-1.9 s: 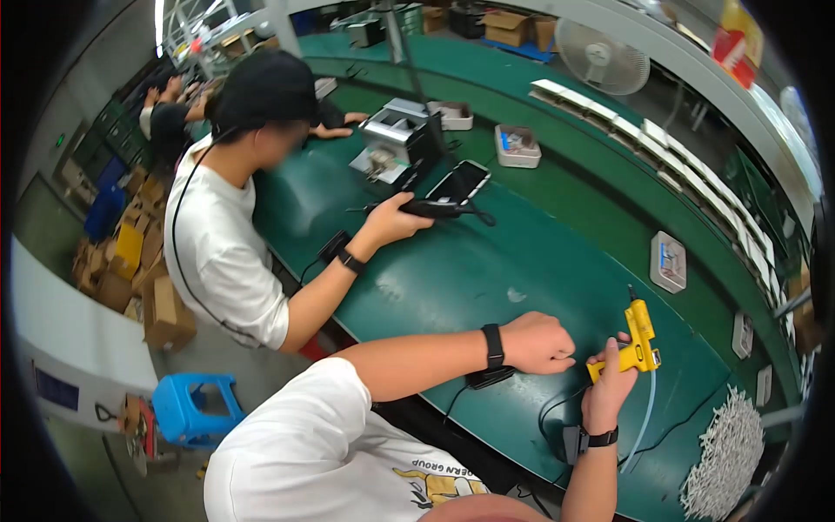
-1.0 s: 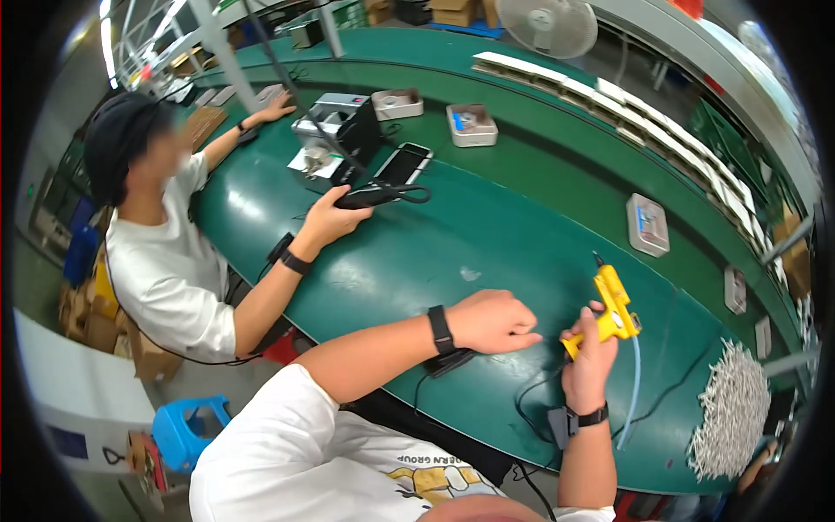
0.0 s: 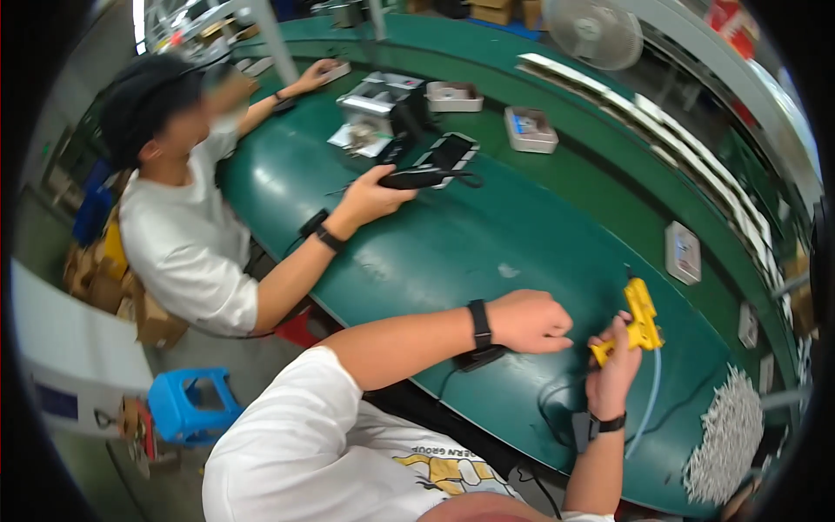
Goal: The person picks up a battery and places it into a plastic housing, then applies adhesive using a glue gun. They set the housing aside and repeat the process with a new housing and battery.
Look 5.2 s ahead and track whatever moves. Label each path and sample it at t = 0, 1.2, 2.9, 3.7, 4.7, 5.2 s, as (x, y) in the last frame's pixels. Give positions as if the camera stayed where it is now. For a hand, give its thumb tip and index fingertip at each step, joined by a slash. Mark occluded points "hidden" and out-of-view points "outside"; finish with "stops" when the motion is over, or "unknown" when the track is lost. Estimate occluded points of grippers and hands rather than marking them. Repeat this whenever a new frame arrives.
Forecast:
yellow glue gun: (639, 320) (620, 310) (643, 322) (649, 320) (653, 310) (650, 311)
left hand: (567, 346)/(541, 334) (546, 334)/(524, 320) (572, 346)/(548, 333) (577, 343)/(562, 335) (580, 335)/(566, 330) (580, 331)/(566, 326)
right hand: (623, 322)/(623, 316) (604, 310)/(605, 308) (632, 322)/(626, 316) (638, 322)/(631, 312) (642, 315)/(636, 307) (638, 313)/(633, 305)

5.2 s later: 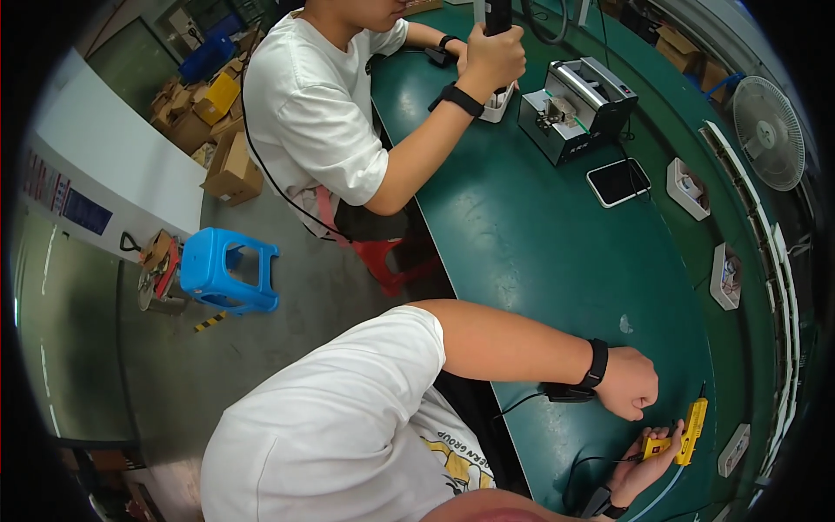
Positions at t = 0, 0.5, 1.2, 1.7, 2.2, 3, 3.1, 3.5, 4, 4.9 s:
white plastic housing: (725, 275) (725, 275) (710, 266) (704, 246) (712, 257) (574, 309) (563, 310) (559, 304) (560, 311) (560, 330)
white plastic housing: (688, 188) (688, 188) (688, 188) (689, 194) (701, 199) (559, 232) (567, 229) (543, 252) (616, 275) (610, 283)
blue cylindrical battery: (718, 255) (718, 255) (707, 253) (699, 251) (704, 261) (573, 325) (560, 328) (560, 325) (580, 304) (578, 322)
blue cylindrical battery: hidden hidden hidden hidden hidden (574, 260) (579, 261) (601, 265) (625, 270) (626, 277)
left hand: (632, 415)/(625, 403) (698, 281)/(703, 268) (689, 269)/(698, 258) (685, 253)/(699, 213) (691, 266)/(712, 226) (552, 311)/(568, 270) (552, 282)/(570, 264) (558, 253)/(562, 253) (571, 274)/(577, 262) (521, 350)/(524, 336)

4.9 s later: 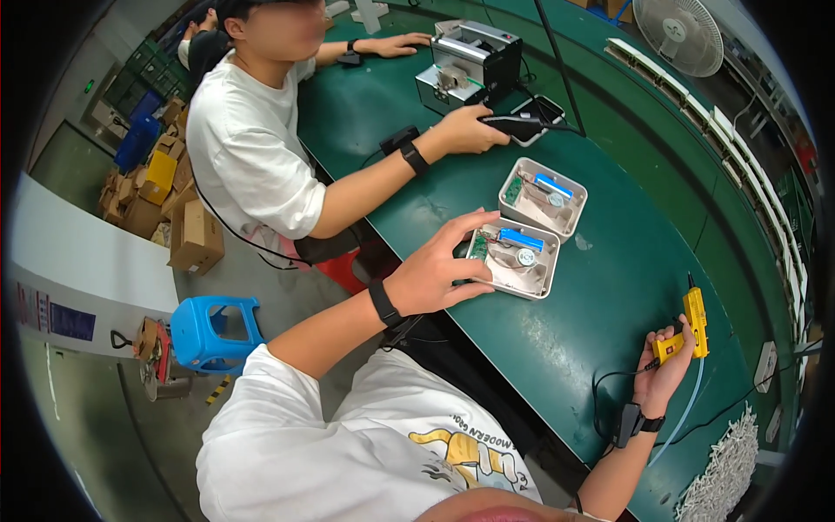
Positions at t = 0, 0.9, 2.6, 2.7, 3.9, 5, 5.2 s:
yellow glue gun: (694, 324) (696, 324) (570, 329) (571, 328) (608, 355) (606, 347) (607, 361)
white plastic housing: (513, 258) (531, 328) stops
blue cylindrical battery: (521, 240) (537, 308) (533, 269) (533, 268) (543, 295) (543, 305) (543, 304)
left hand: (486, 293)/(482, 278) (515, 308)/(502, 298) (506, 283)/(502, 276) (507, 283)/(502, 276) (520, 301)/(527, 285) (519, 298)/(531, 287) (521, 298)/(534, 289)
right hand: (688, 323)/(681, 312) (686, 320)/(679, 310) (545, 345)/(553, 332) (546, 344)/(554, 331) (585, 360)/(588, 355) (582, 353)/(591, 344) (576, 371)/(585, 360)

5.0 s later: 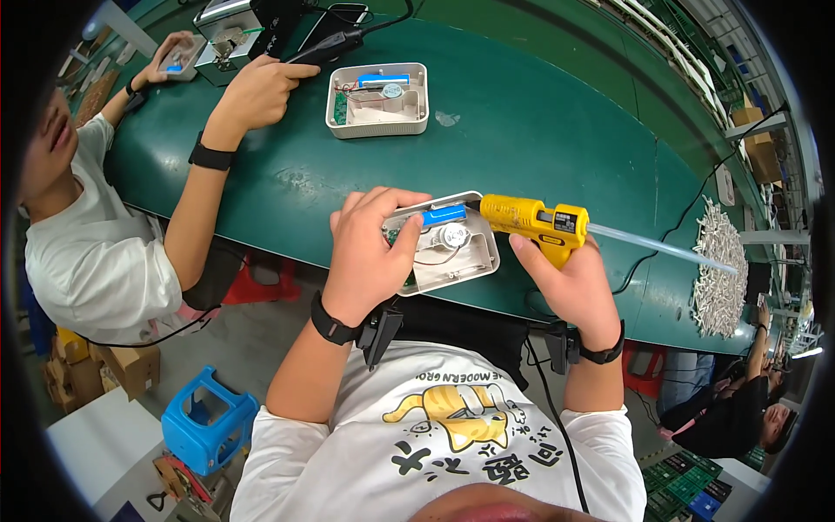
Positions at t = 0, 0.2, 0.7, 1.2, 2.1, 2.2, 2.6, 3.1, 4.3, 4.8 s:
yellow glue gun: (539, 222) (548, 235) (548, 242) (500, 244) (636, 152) (636, 154) (641, 160) (644, 161) (638, 162) (633, 158)
white plastic housing: (444, 244) (444, 243) (446, 242) (442, 245) (486, 213) (510, 198) (513, 105) (516, 102) (527, 79) (564, 39)
blue cylindrical battery: (444, 214) (443, 214) (444, 213) (436, 216) (486, 186) (508, 171) (502, 89) (502, 86) (506, 71) (546, 26)
left hand: (414, 221)/(421, 203) (416, 221)/(425, 204) (412, 223)/(423, 204) (402, 241)/(424, 205) (472, 248)/(464, 158) (488, 227)/(489, 141) (511, 156)/(487, 78) (518, 160)/(489, 74) (529, 148)/(533, 124) (431, 127)/(434, 54)
right hand: (516, 243)/(520, 226) (520, 263)/(523, 245) (516, 270)/(525, 254) (478, 273)/(481, 247) (630, 164)/(615, 156) (632, 164)/(616, 155) (639, 173)/(625, 163) (641, 173)/(626, 163) (633, 172)/(619, 166) (627, 168)/(612, 162)

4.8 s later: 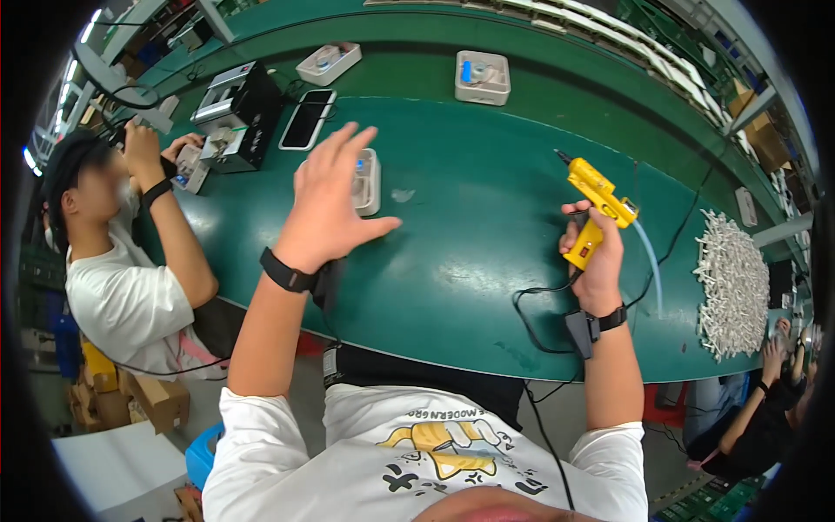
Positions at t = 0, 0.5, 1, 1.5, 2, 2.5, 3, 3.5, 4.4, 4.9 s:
yellow glue gun: (600, 196) (612, 204) (592, 193) (527, 267) (419, 275) (486, 277) (499, 274) (484, 235) (499, 246) (487, 256)
white plastic housing: (360, 183) (405, 279) (372, 287) (406, 297) (406, 297) (406, 297) (423, 288) (426, 276) (420, 284) (398, 291)
blue cylindrical battery: (359, 164) (402, 259) (374, 262) (370, 250) (357, 252) (379, 264) (395, 269) (407, 261) (399, 265) (387, 262)
left hand: (388, 208)/(377, 143) (376, 311)/(375, 254) (350, 258)/(346, 258) (352, 274)/(345, 274) (344, 277)/(335, 279) (363, 278)/(349, 282) (379, 278)/(365, 282) (386, 259)/(382, 255) (386, 274)/(392, 247) (371, 269)/(383, 255)
right hand: (594, 209)/(579, 205) (602, 212)/(586, 207) (581, 203)/(567, 201) (510, 288)/(499, 276) (413, 303)/(413, 283) (467, 309)/(473, 291) (481, 294)/(484, 276) (479, 257)/(475, 243) (492, 271)/(492, 260) (472, 280)/(470, 266)

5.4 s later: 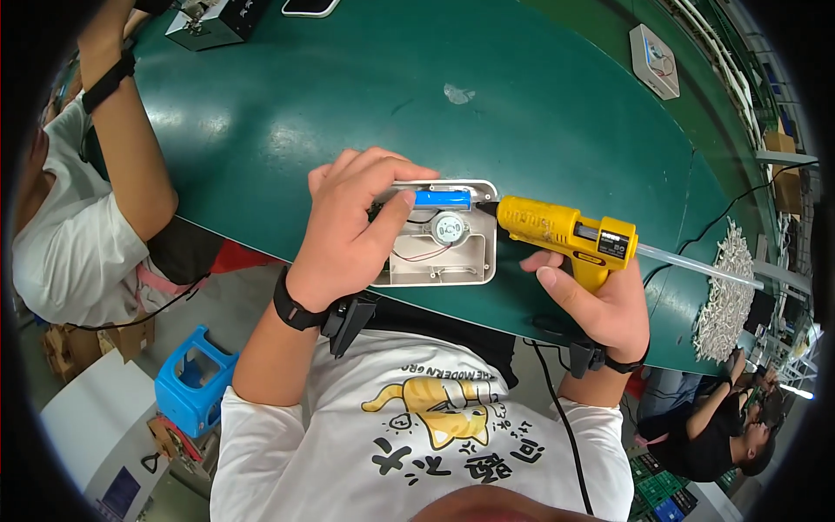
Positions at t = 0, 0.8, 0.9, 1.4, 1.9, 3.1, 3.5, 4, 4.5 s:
yellow glue gun: (571, 234) (512, 234) (501, 232) (499, 214) (698, 193) (679, 176) stops
white plastic housing: (437, 234) (433, 238) (431, 238) (422, 241) (494, 222) (676, 63) stops
white plastic housing: outside outside outside outside outside outside (522, 136) (450, 177) (470, 208)
blue cylindrical battery: (442, 198) (429, 208) (425, 208) (398, 215) (504, 205) (667, 46) stops
blue cylindrical battery: outside outside outside outside outside outside (467, 124) (421, 131) (446, 159)
left hand: (405, 197)/(427, 181) (390, 213)/(424, 178) (388, 214)/(424, 178) (379, 212)/(418, 172) (428, 170)/(452, 159) outside (475, 185)/(461, 164) (422, 135)/(410, 126) (435, 185)/(426, 178)
right hand: (541, 267)/(550, 249) (485, 281)/(491, 254) (474, 274)/(484, 250) (473, 263)/(480, 233) (677, 208)/(664, 197) (673, 185)/(658, 175) (678, 183)/(661, 174) (682, 189)/(666, 180) (680, 195)/(662, 187)

